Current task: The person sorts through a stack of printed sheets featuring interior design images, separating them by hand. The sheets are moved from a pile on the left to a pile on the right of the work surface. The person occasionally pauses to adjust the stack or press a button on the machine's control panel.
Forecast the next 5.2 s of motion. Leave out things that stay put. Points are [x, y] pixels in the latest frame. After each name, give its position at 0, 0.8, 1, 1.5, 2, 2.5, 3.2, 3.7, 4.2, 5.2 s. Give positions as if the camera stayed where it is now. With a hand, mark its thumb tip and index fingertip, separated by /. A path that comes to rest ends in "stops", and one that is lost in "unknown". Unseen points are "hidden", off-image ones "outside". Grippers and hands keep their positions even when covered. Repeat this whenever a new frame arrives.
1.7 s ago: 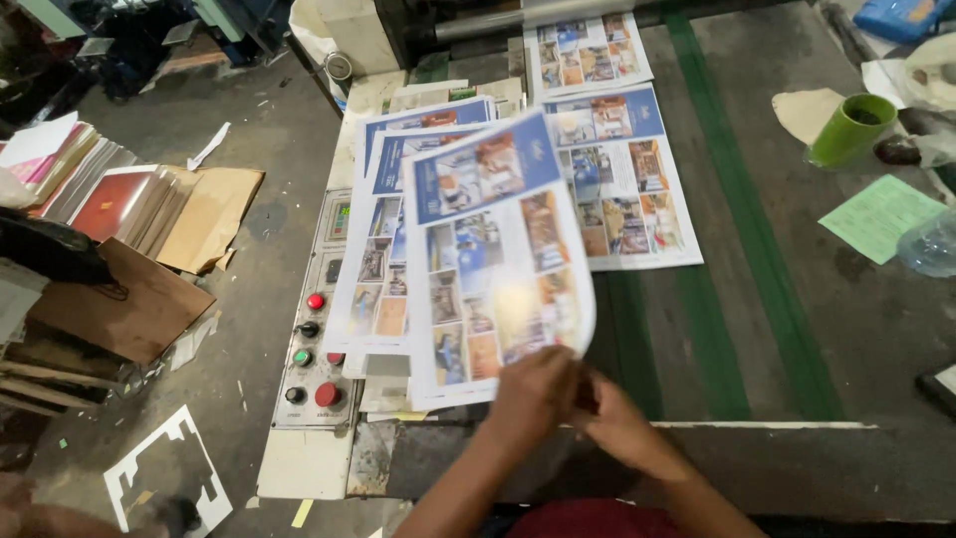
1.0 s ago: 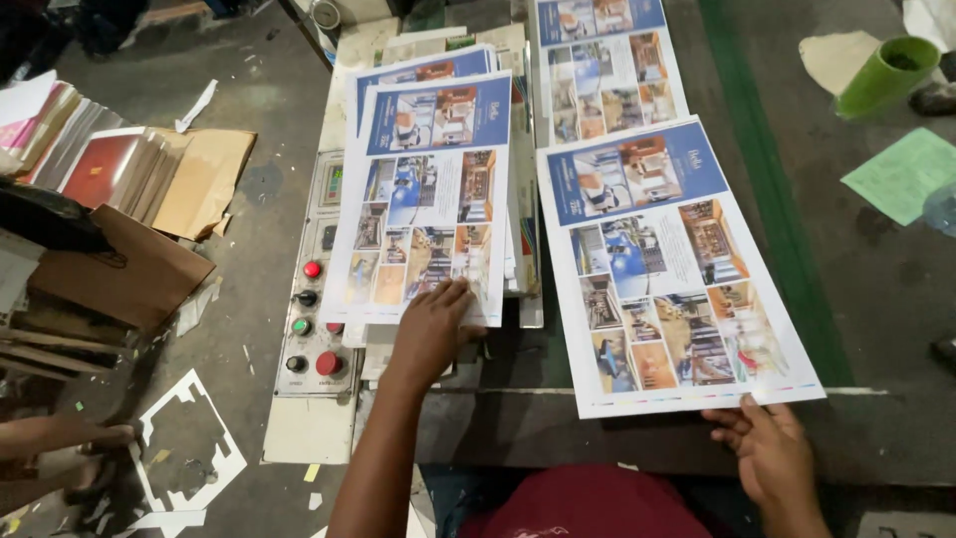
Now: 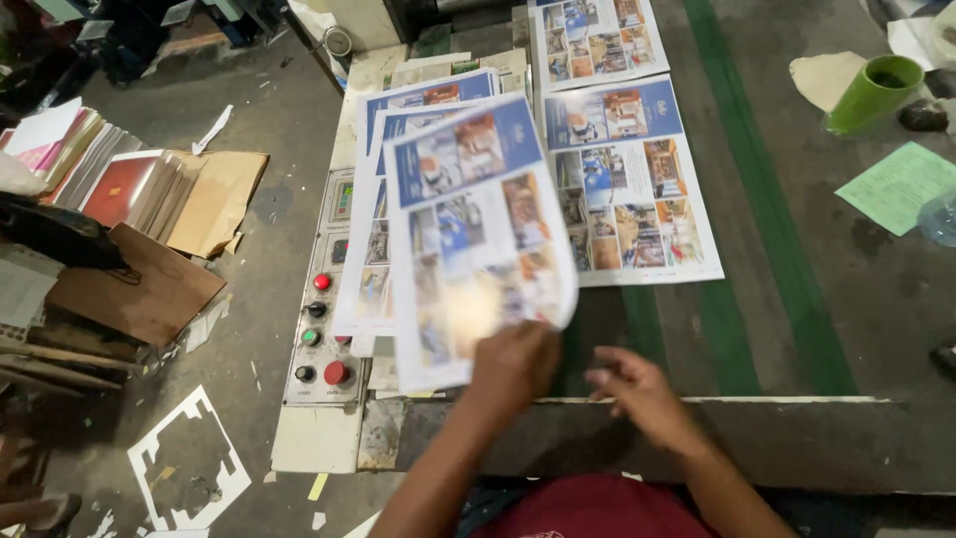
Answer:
printed interior design sheet: [478, 239] [671, 294] [669, 292] [640, 234] [622, 103] [622, 103] [622, 103] [622, 103] hidden hidden
printed interior design sheet: [367, 232] [367, 232] [439, 205] [435, 207] [484, 243] [637, 277] [659, 278] [628, 164] stops
printed interior design sheet: hidden hidden hidden hidden [372, 244] [372, 244] [447, 214] [453, 257] [574, 292] [685, 317]
left hand: [555, 349]/[550, 343] [485, 340]/[472, 302] [472, 324]/[468, 310] [461, 291]/[448, 298] [576, 347]/[570, 342] [518, 342]/[511, 316] [466, 312]/[465, 310] [499, 354]/[499, 344] [589, 411]/[582, 405] [547, 382]/[525, 346]
right hand: [603, 377]/[596, 354] [757, 422]/[745, 410] [748, 425]/[739, 415] [681, 338]/[673, 331] [607, 394]/[602, 366] [706, 406]/[693, 403] [697, 409]/[690, 397] [677, 395]/[671, 375] [674, 411]/[666, 396] [765, 476]/[756, 463]

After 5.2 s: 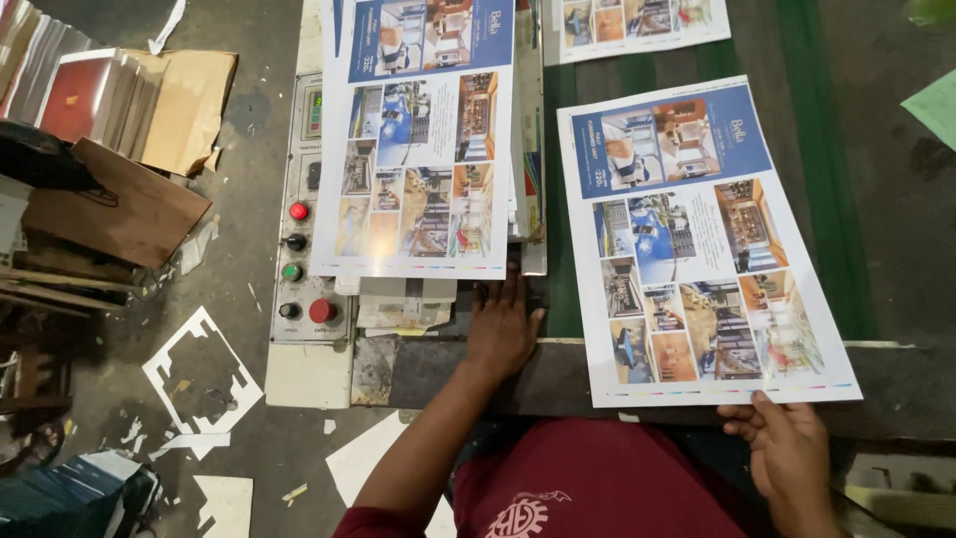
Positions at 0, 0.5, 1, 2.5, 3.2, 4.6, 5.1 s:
printed interior design sheet: [695, 242] [664, 191] [636, 70] outside outside hidden hidden
printed interior design sheet: [423, 127] [423, 127] [398, 144] [651, 162] outside stops
printed interior design sheet: hidden hidden hidden [369, 141] [425, 237] [729, 126] [729, 126]
printed interior design sheet: hidden hidden hidden hidden [336, 111] [336, 111] [405, 116]
left hand: [541, 312]/[518, 275] [515, 305]/[502, 285] [441, 273]/[446, 275] [460, 280]/[464, 255] [559, 303]/[556, 292] [472, 242]/[447, 182] [439, 213]/[440, 206]
right hand: [762, 395]/[754, 382] [698, 331]/[696, 318] [679, 183]/[673, 181] [724, 270]/[714, 265] [618, 299]/[604, 280] [715, 246]/[712, 231] [654, 315]/[644, 294]

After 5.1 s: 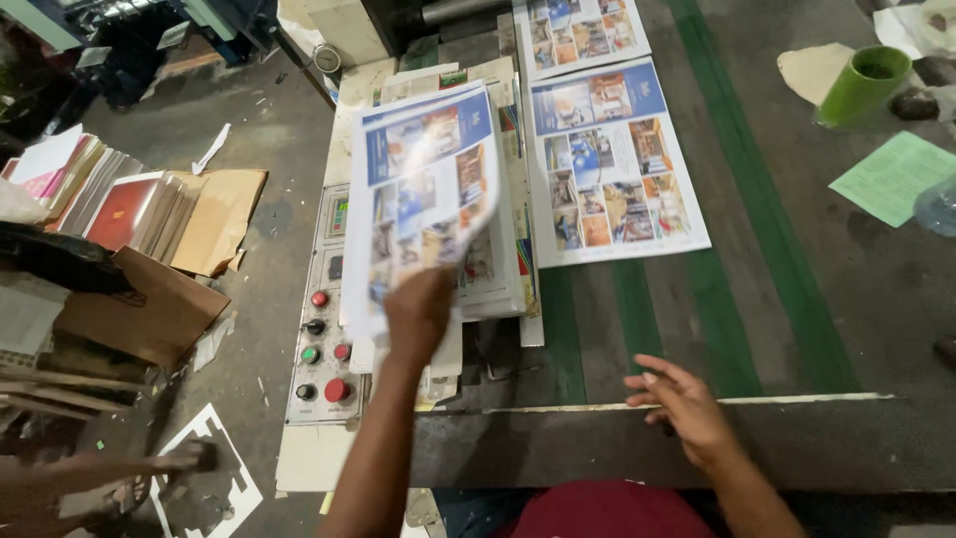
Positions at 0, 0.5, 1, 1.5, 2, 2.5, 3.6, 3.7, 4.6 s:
printed interior design sheet: [426, 202] [591, 280] [668, 293] [627, 222] [589, 81] [589, 81] [589, 81] [589, 81] hidden
printed interior design sheet: hidden [422, 197] [422, 197] [435, 239] [528, 286] [664, 302] [628, 195] stops
printed interior design sheet: hidden hidden hidden hidden [409, 200] [409, 200] [511, 299] [525, 298] [673, 314]
printed interior design sheet: hidden hidden hidden hidden hidden hidden [394, 198] [394, 198] [437, 196]
left hand: [449, 282]/[451, 276] [524, 332]/[526, 323] [470, 287]/[458, 281] [468, 316]/[466, 310] [618, 414]/[616, 392] [481, 306]/[469, 272] [600, 412]/[598, 394] [628, 423]/[625, 403] [450, 272]/[450, 267]
right hand: [648, 377]/[638, 360] [687, 375]/[676, 364] [757, 412]/[749, 402] [678, 298]/[671, 292] [631, 394]/[617, 378] [774, 412]/[765, 407] [632, 405]/[620, 381] [631, 400]/[614, 391] [770, 447]/[754, 440]

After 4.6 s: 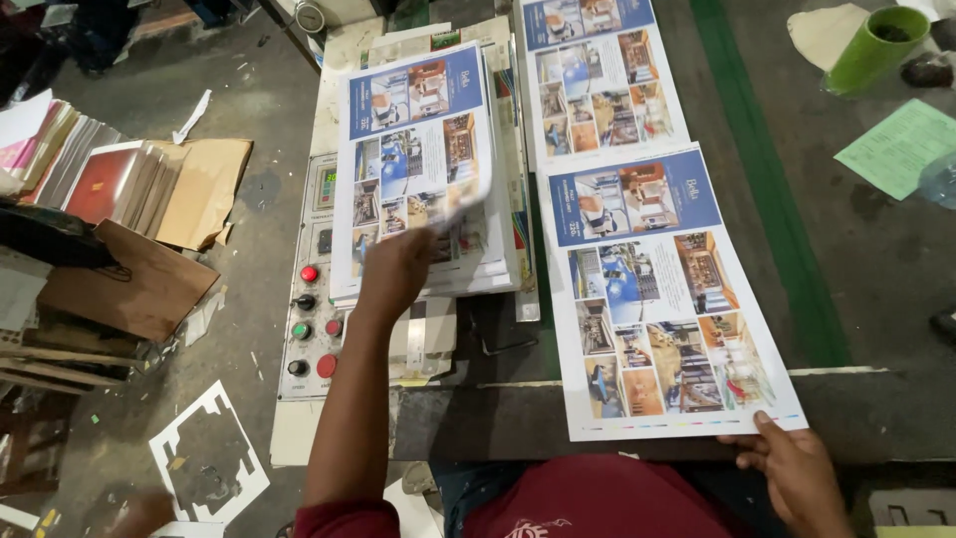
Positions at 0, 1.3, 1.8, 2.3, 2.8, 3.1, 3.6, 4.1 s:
printed interior design sheet: [665, 287] [570, 24] [570, 24] [570, 24] [570, 24] [570, 24] hidden hidden
printed interior design sheet: [418, 164] [585, 271] [668, 289] [632, 251] [615, 175] stops
printed interior design sheet: hidden [409, 168] [409, 168] [430, 197] [501, 263] [558, 272] [666, 293] [648, 281]
left hand: [438, 245]/[438, 241] [506, 309]/[508, 306] [459, 275]/[448, 258] [461, 285]/[458, 289] [596, 393]/[590, 373] [548, 346]/[547, 336] [469, 278]/[446, 248] [481, 284]/[449, 248]
right hand: [759, 417]/[743, 410] [708, 366]/[691, 364] [776, 418]/[765, 406] [716, 365]/[705, 356] [651, 384]/[641, 359] [677, 369]/[660, 363] [782, 418]/[767, 405] [739, 415]/[727, 406]

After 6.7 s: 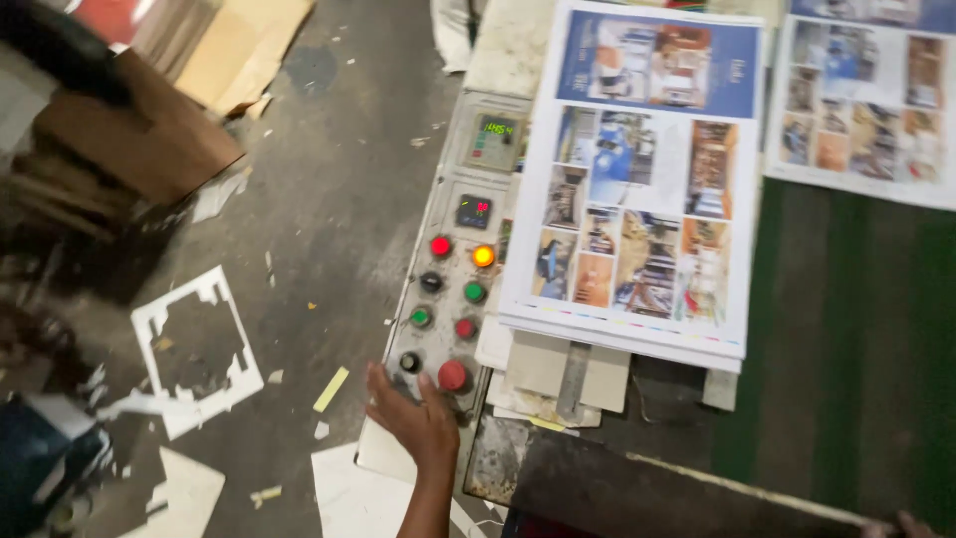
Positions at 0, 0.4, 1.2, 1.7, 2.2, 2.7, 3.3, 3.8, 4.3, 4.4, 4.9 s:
stack of printed sheets: [635, 179] [635, 179] [635, 179] [635, 179] [635, 179] [635, 179] [635, 179] [635, 179] [665, 207] [667, 197] [648, 206]
left hand: [426, 378]/[381, 366] [480, 340]/[458, 303] [534, 332]/[513, 294] [536, 331]/[516, 295] [534, 329]/[513, 292] [529, 331]/[513, 295] [525, 332]/[500, 296] [541, 328]/[513, 319] [552, 324]/[522, 313] [552, 319]/[526, 307] [533, 315]/[495, 320]
right hand: [896, 501]/[921, 499] outside [822, 412]/[786, 426] [815, 407]/[788, 428] [803, 408]/[777, 428] [809, 412]/[776, 431] [802, 405]/[775, 424] [736, 395]/[749, 381] [751, 375]/[751, 375] [783, 358]/[747, 354] [705, 359]/[717, 337]

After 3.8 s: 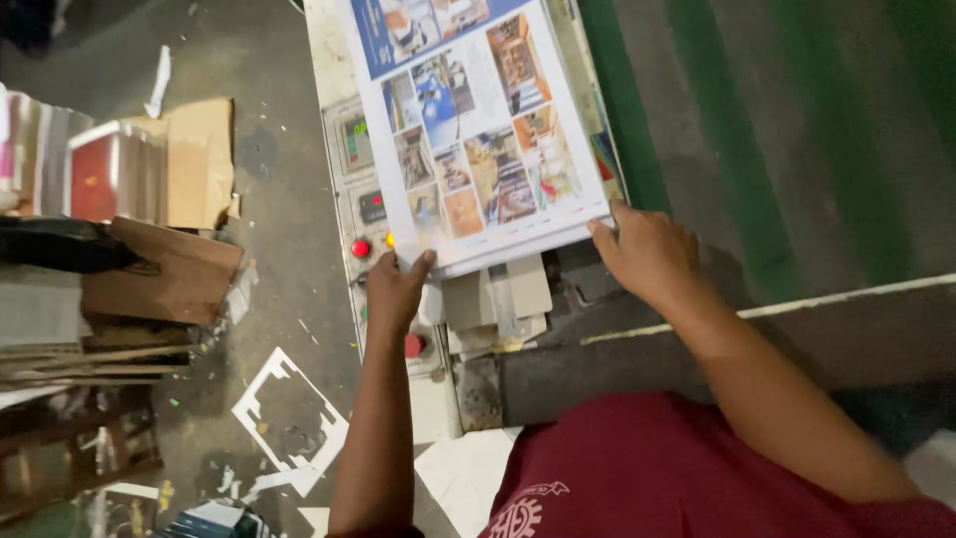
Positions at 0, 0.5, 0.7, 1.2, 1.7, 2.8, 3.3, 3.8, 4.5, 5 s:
stack of printed sheets: [475, 97] [480, 87] [472, 78] [464, 97] [653, 107] [612, 94] [618, 63] [559, 52] [518, 37] [515, 101]
left hand: [429, 253]/[411, 258] [433, 246]/[414, 250] [426, 242]/[412, 243] [413, 247]/[399, 267] [399, 63]/[373, 54] outside outside [292, 198]/[225, 123] [290, 207]/[297, 188] [255, 204]/[220, 136]
right hand: [592, 222]/[611, 204] [613, 198]/[625, 197] [617, 169]/[603, 181] [554, 206]/[567, 181] unknown

